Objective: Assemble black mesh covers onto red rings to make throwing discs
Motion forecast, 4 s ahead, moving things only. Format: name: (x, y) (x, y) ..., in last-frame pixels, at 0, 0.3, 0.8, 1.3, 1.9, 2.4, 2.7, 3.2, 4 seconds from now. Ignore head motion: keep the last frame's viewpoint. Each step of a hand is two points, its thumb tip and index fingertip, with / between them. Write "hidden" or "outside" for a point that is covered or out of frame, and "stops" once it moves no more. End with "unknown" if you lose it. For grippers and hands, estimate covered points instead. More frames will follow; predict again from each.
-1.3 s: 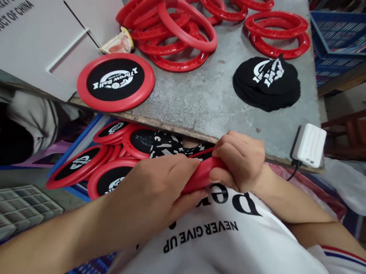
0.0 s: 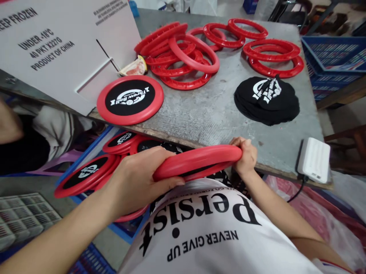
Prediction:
red throwing disc with black mesh: (197, 163) (195, 164) (203, 159) (203, 167) (201, 162) (199, 167) (202, 169) (202, 165) (192, 168)
left hand: (183, 177)/(177, 164) (184, 176)/(170, 172) (190, 172)/(182, 162) (192, 179)/(177, 174) (192, 174)/(180, 166) (188, 177)/(167, 174) (191, 178)/(171, 178) (200, 179)/(183, 172) (182, 182)/(174, 175)
right hand: (244, 142)/(230, 154) (239, 150)/(221, 145) (238, 161)/(230, 155) (229, 181)/(219, 152) (235, 165)/(228, 158) (238, 167)/(227, 162) (224, 180)/(216, 155) (215, 173)/(219, 160) (213, 178)/(218, 159)

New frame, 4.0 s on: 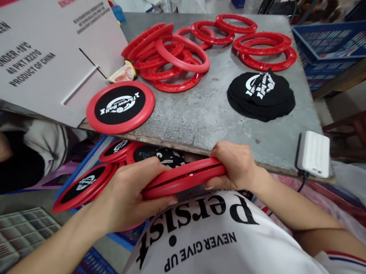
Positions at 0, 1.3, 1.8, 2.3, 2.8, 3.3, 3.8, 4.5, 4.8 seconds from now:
red throwing disc with black mesh: (184, 177) (203, 163) (228, 155) (194, 152) (167, 151) (141, 186) (117, 180) (105, 150) (105, 150)
left hand: (174, 193)/(167, 185) (179, 181)/(177, 163) (191, 169)/(186, 159) (147, 151)/(155, 149) (104, 179)/(122, 173) (91, 203)/(100, 194) (74, 208)/(74, 203) (104, 168)/(110, 166) (110, 167)/(109, 166)
right hand: (205, 188)/(212, 165) (235, 159)/(231, 155) (287, 150)/(259, 148) (226, 146)/(224, 142) (175, 170)/(174, 156) (163, 180)/(144, 187) (189, 161)/(179, 159) (191, 162)/(184, 161) (187, 163)/(181, 163)

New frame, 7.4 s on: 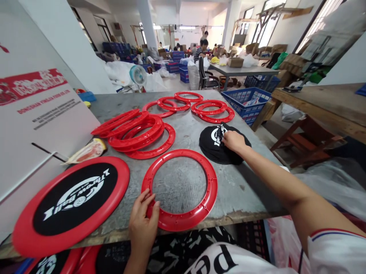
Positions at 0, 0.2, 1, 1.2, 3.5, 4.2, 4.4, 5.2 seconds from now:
black mesh cover with white logo: (222, 137) (224, 136) (234, 119) (207, 148) hidden (205, 236) (222, 241) (182, 182)
left hand: (157, 201)/(155, 195) (158, 203)/(155, 197) (158, 206)/(156, 200) (177, 217)/(194, 189) (198, 239)/(207, 227) (188, 236)/(196, 237) (187, 238)/(194, 241) (171, 169)/(171, 160)
right hand: (222, 140)/(223, 138) (231, 128)/(231, 130) (243, 105)/(240, 105) (231, 135)/(224, 139) unknown

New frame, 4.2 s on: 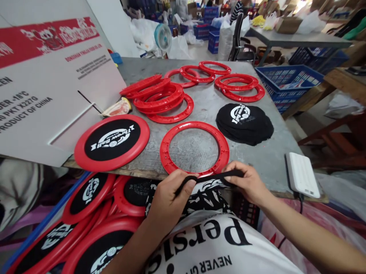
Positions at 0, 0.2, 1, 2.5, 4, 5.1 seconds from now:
black mesh cover with white logo: (207, 185) (222, 189) (193, 149) (193, 151) (194, 148) (194, 145)
left hand: (194, 180)/(200, 183) (192, 180)/(198, 184) (185, 135)/(186, 127) (192, 126)/(190, 127) (189, 122)/(190, 125) (196, 161)/(197, 163)
right hand: (222, 177)/(226, 176) (233, 165)/(237, 163) (198, 129)/(195, 129) (197, 125)/(196, 126) (199, 124)/(199, 122) (202, 160)/(201, 162)

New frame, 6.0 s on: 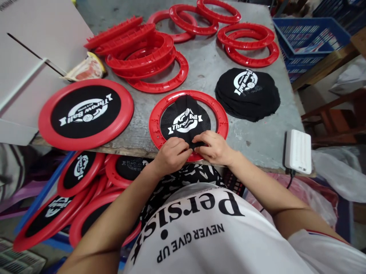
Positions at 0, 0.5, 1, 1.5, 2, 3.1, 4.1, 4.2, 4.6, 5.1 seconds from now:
red plastic ring: (188, 126) (188, 126) (188, 126) (183, 135) (195, 134) (195, 124) stops
black mesh cover with white logo: (185, 123) (185, 123) (186, 124) (183, 133) (194, 133) (193, 130) stops
left hand: (189, 153)/(192, 155) (189, 154)/(193, 157) (170, 134)/(172, 132) (178, 160)/(175, 147) (221, 175)/(226, 162) (193, 106)/(196, 103) (192, 97)/(192, 101) stops
right hand: (197, 150)/(196, 154) (196, 155)/(196, 156) (210, 130)/(210, 126) (203, 121)/(202, 122) (205, 109)/(202, 112) (202, 109)/(194, 96) (199, 98)/(199, 102) (199, 98)/(199, 102) (200, 97)/(200, 101) (202, 96)/(201, 99)

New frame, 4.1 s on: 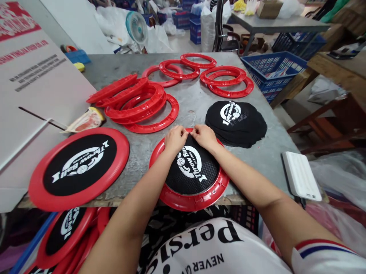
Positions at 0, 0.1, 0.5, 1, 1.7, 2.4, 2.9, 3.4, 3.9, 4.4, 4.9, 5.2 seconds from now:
black mesh cover with white logo: (190, 164) (190, 163) (190, 163) (190, 162) (190, 161) (185, 154) (185, 158) (188, 159) stops
left hand: (186, 132)/(185, 135) (186, 132)/(185, 135) (185, 131)/(185, 134) (187, 131)/(186, 134) (183, 129)/(186, 130) (192, 175)/(191, 166) (190, 172)/(190, 174) (194, 189)/(199, 188) (195, 192)/(197, 194) stops
right hand: (192, 132)/(193, 135) (192, 131)/(193, 135) (193, 131)/(194, 133) (195, 130)/(194, 132) (195, 132)/(193, 129) (197, 163)/(200, 166) (194, 179)/(195, 167) (205, 183)/(204, 187) (206, 187)/(204, 190) (207, 188)/(205, 191) (207, 188)/(207, 192) (208, 191)/(206, 190)

